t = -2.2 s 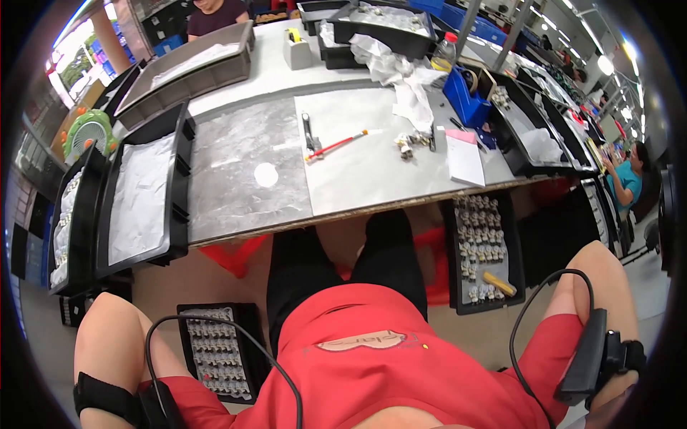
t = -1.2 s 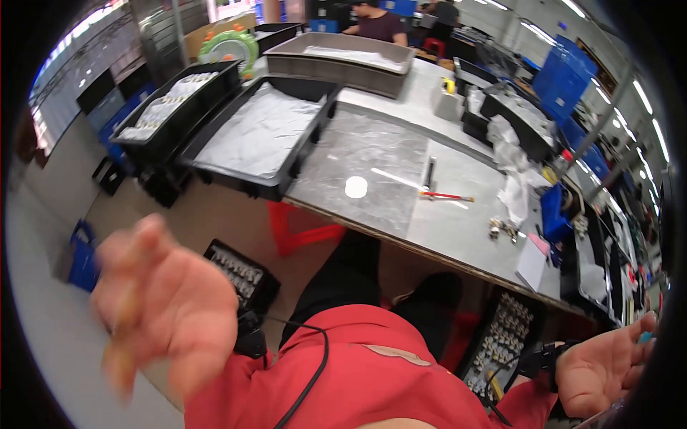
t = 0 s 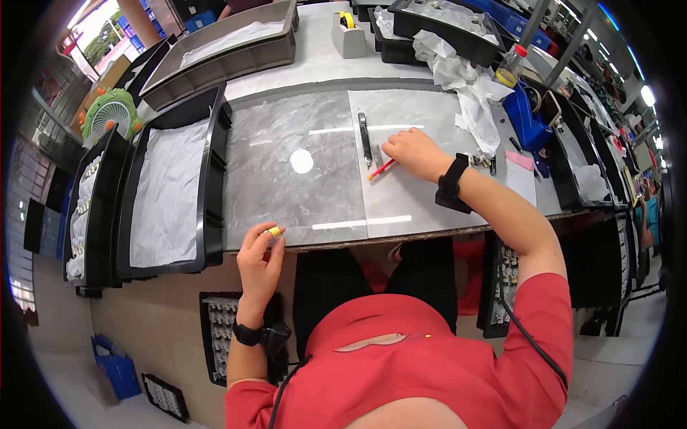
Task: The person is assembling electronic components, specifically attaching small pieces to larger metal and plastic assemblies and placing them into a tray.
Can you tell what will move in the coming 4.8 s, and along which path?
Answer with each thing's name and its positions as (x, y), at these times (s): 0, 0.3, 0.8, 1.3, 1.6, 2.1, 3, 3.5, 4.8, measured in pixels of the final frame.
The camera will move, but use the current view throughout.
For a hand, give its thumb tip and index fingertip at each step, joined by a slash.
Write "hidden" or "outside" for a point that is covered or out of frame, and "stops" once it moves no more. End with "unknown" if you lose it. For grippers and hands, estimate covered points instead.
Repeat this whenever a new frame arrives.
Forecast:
red pen-shaped tool: (386, 165) (368, 165) (456, 138) stops
black utility knife: (365, 137) (362, 129) (443, 113) stops
left hand: (282, 238)/(283, 230) (293, 229)/(294, 222) (288, 227)/(290, 222) (277, 227)/(278, 216) (268, 232)/(270, 215) (265, 229)/(260, 214) (290, 318)/(275, 309) (303, 331)/(306, 334) (253, 323)/(257, 303)
right hand: (397, 155)/(388, 152) (373, 166)/(369, 162) (438, 159)/(430, 151) (437, 224)/(439, 218) (434, 224)/(438, 215) (439, 220)/(440, 213) (401, 193)/(374, 200) (379, 213)/(373, 207) (386, 206)/(379, 199)

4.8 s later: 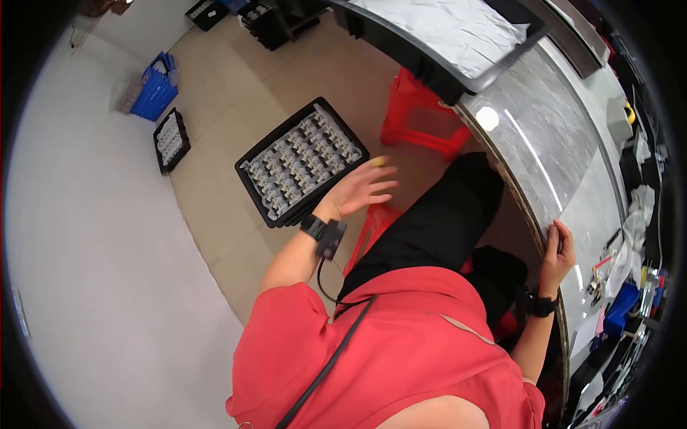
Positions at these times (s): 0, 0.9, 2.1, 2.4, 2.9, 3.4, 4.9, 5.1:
black tray of small figurines: (301, 161) (364, 151) hidden hidden hidden (302, 173) (476, 215) (496, 225)
left hand: (373, 169)/(387, 158) (466, 171)/(467, 179) (444, 169)/(446, 173) (437, 169)/(439, 172) (399, 158)/(402, 160) (284, 201)/(290, 195) (409, 295)/(406, 284) (435, 305)/(428, 295)
right hand: (553, 231)/(555, 222) (554, 220)/(555, 217) (551, 208)/(552, 207) (550, 208)/(551, 208) (549, 207)/(549, 206) (426, 193)/(422, 168) (546, 301)/(556, 253) (555, 311)/(562, 267)

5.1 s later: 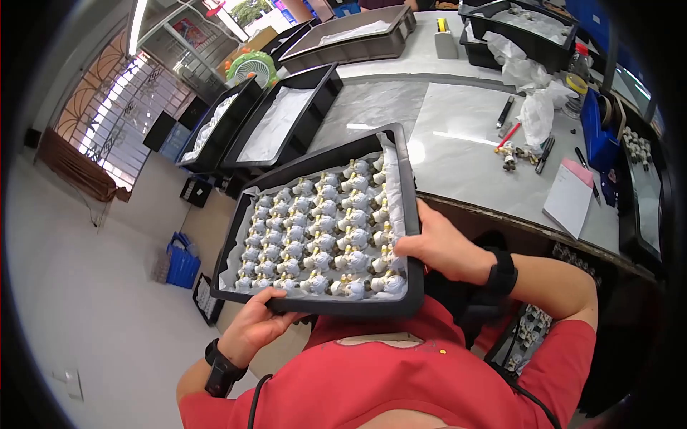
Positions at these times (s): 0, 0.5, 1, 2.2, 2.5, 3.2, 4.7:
black tray of small figurines: (320, 227) (316, 225) (333, 216) (379, 179) (389, 153) (383, 140) (385, 143)
black utility knife: (505, 112) (505, 112) (505, 112) (505, 112) (511, 125) hidden (527, 158)
left hand: (284, 291)/(297, 293) (297, 286)/(327, 292) (330, 261)/(364, 281) (262, 215)/(264, 199) (287, 187)/(288, 174) (297, 178)/(302, 152) (280, 165)/(270, 157)
right hand: (398, 244)/(392, 208) (435, 215)/(433, 202) (442, 221)/(462, 187) (468, 184)/(471, 166) (480, 179)/(497, 160) (432, 155)/(461, 133) (420, 169)/(448, 143)

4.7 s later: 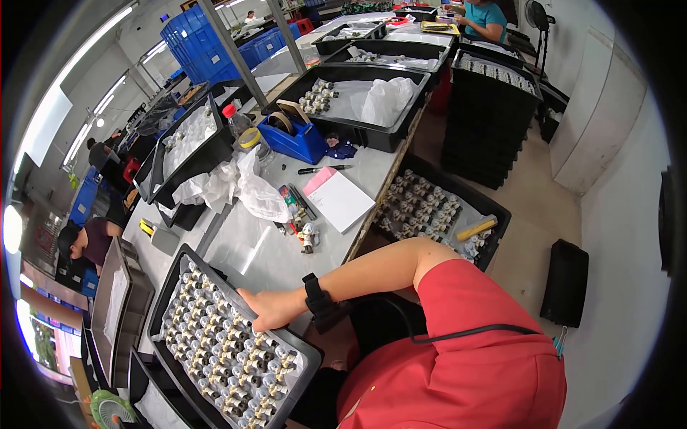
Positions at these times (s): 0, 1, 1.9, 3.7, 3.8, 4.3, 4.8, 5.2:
black tray of small figurines: (225, 345) (233, 337) (234, 342) (235, 335) stops
left hand: outside (254, 428)/(224, 418) outside unknown
right hand: (257, 326)/(243, 293) (276, 295)/(250, 265) (277, 287)/(253, 264) unknown

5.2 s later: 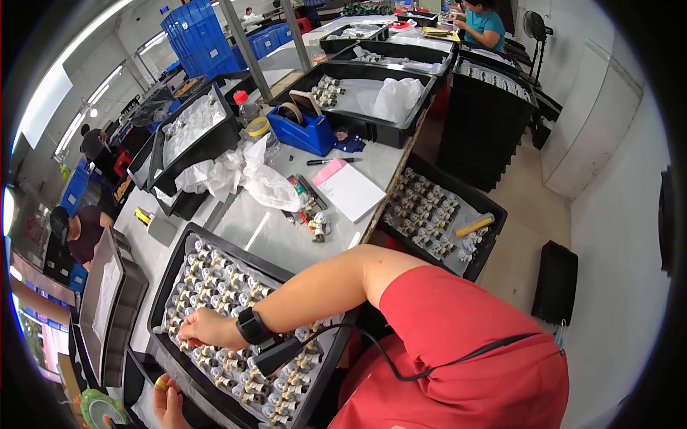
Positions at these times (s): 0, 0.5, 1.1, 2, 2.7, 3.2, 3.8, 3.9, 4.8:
left hand: (171, 387)/(167, 373) (190, 359)/(188, 350) (195, 359)/(195, 351) (197, 363)/(197, 356) (209, 353)/(209, 346) (214, 344)/(214, 338) outside unknown
right hand: (178, 335)/(184, 341) (188, 331)/(193, 338) (188, 331)/(192, 339) (186, 339)/(190, 347) (200, 330)/(203, 337) (201, 305)/(203, 311) (177, 344)/(171, 351) (243, 411)/(244, 407) (646, 293)/(633, 282)

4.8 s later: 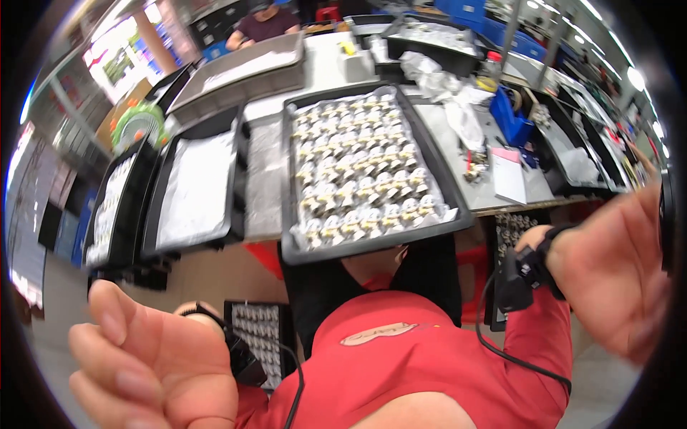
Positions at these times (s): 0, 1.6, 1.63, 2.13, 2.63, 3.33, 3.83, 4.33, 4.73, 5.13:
left hand: outside (294, 171)/(303, 141) (305, 171)/(316, 143) (308, 162)/(317, 148) (312, 161)/(320, 156) (309, 174)/(315, 168) (244, 182)/(236, 164) (240, 214)/(222, 194) (241, 219)/(224, 194) (247, 200)/(236, 172)

